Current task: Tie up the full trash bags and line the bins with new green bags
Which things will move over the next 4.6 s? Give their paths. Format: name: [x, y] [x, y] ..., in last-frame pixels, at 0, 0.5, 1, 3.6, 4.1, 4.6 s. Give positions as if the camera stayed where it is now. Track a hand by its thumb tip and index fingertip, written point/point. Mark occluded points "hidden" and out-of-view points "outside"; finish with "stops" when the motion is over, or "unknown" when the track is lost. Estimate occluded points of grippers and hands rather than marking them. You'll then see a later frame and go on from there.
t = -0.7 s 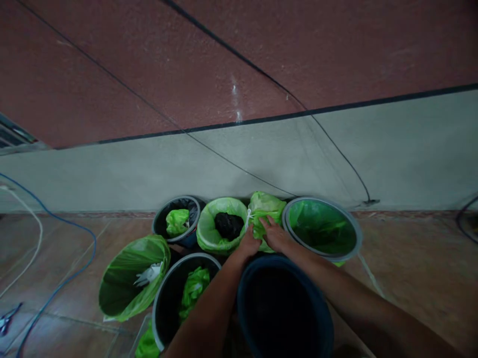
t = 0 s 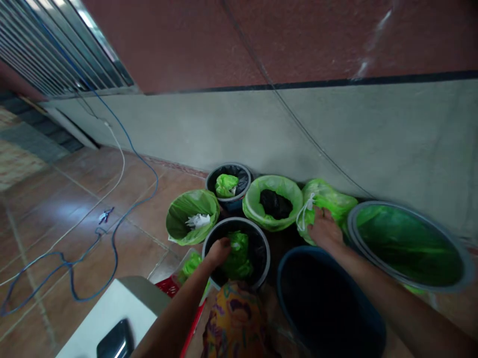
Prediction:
full green trash bag with white drawstring: [326, 209] [363, 224] stops
empty green bin liner: [191, 265] [191, 265] [197, 271] [174, 256] hidden hidden
left hand: [230, 250]/[235, 245] [202, 262]/[204, 257] [192, 271]/[194, 269] [207, 274]/[207, 273] unknown
right hand: [310, 224]/[313, 207] [240, 265]/[233, 262] [239, 265]/[237, 264] [180, 236]/[183, 234] unknown

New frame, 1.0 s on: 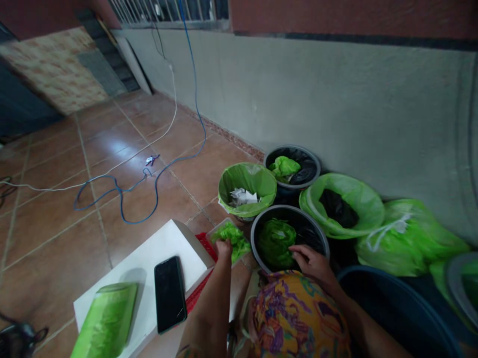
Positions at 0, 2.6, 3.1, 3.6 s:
empty green bin liner: [233, 239] [235, 219] hidden hidden
left hand: [230, 237]/[230, 236] [242, 245]/[241, 244] unknown
right hand: [294, 253]/[288, 251] [250, 203]/[252, 202] unknown

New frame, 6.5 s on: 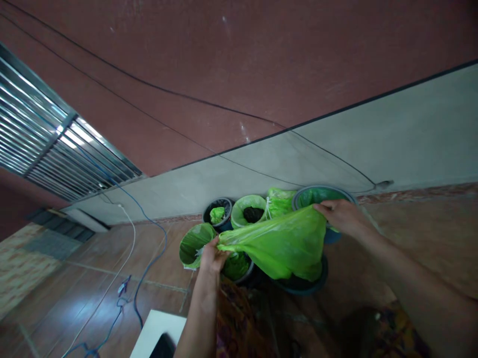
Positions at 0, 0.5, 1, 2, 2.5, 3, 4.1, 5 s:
empty green bin liner: [284, 244] [282, 242] [280, 236] [297, 239] [304, 256] [287, 243] [273, 246] [287, 248]
left hand: [221, 237]/[224, 235] [224, 231]/[225, 228] [227, 240]/[227, 239] [246, 241]/[251, 242] [282, 252]/[280, 256] [217, 240]/[223, 236] [217, 234]/[217, 238] [228, 255]/[227, 252]

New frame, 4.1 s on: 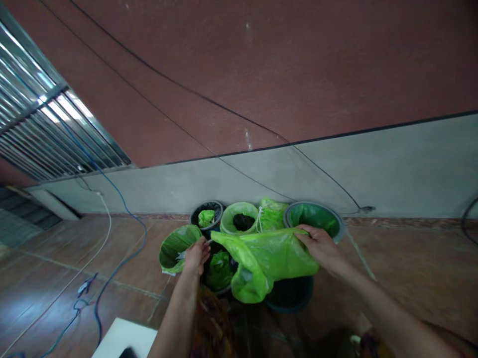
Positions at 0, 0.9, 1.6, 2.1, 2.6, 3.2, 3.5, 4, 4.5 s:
empty green bin liner: [265, 259] [279, 262] [277, 267] [272, 265] [271, 267] [273, 265] [265, 269] [257, 273] [281, 298]
left hand: [206, 239]/[206, 243] [216, 263]/[215, 260] [237, 265]/[240, 261] [233, 260]/[230, 254] [213, 261]/[216, 260] [221, 264]/[216, 259] [200, 251]/[204, 259] [189, 242]/[191, 249] [247, 259]/[249, 254]
right hand: [294, 232]/[291, 237] [311, 219]/[311, 217] [293, 233]/[289, 232] [306, 222]/[303, 222] [310, 222]/[306, 223] [312, 219]/[309, 219] [307, 222]/[305, 223] [299, 227]/[294, 213] [264, 260]/[250, 254]

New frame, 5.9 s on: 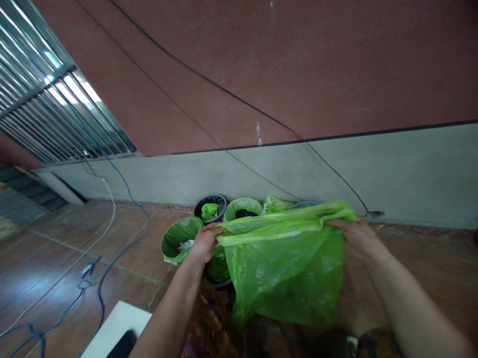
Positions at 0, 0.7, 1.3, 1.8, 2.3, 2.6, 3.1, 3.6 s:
empty green bin liner: [286, 264] [295, 284] [298, 287] [296, 276] [281, 262] [274, 268] [277, 251] [280, 247]
left hand: [226, 230]/[225, 227] [290, 237]/[293, 223] [282, 235]/[281, 238] [259, 226]/[266, 221] [245, 235]/[252, 227] [253, 232]/[261, 228] [234, 242]/[242, 233] [231, 252]/[232, 242]
right hand: [324, 221]/[321, 218] [291, 231]/[286, 230] [301, 224]/[297, 225] [298, 230]/[299, 211] [316, 221]/[312, 213] [294, 234]/[294, 222] [345, 213]/[336, 212] [358, 219]/[348, 215]

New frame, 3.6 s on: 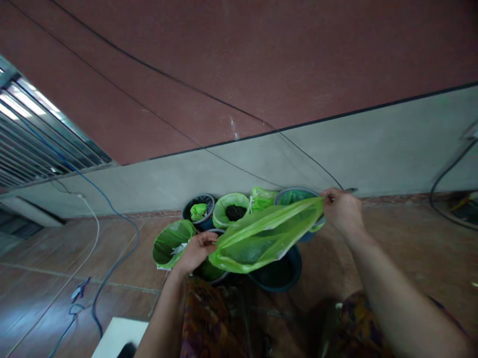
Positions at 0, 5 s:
empty green bin liner: [263, 237] [279, 265]
left hand: [217, 249]/[219, 239] [240, 260]/[249, 256]
right hand: [328, 199]/[321, 197] [314, 275]/[316, 277]

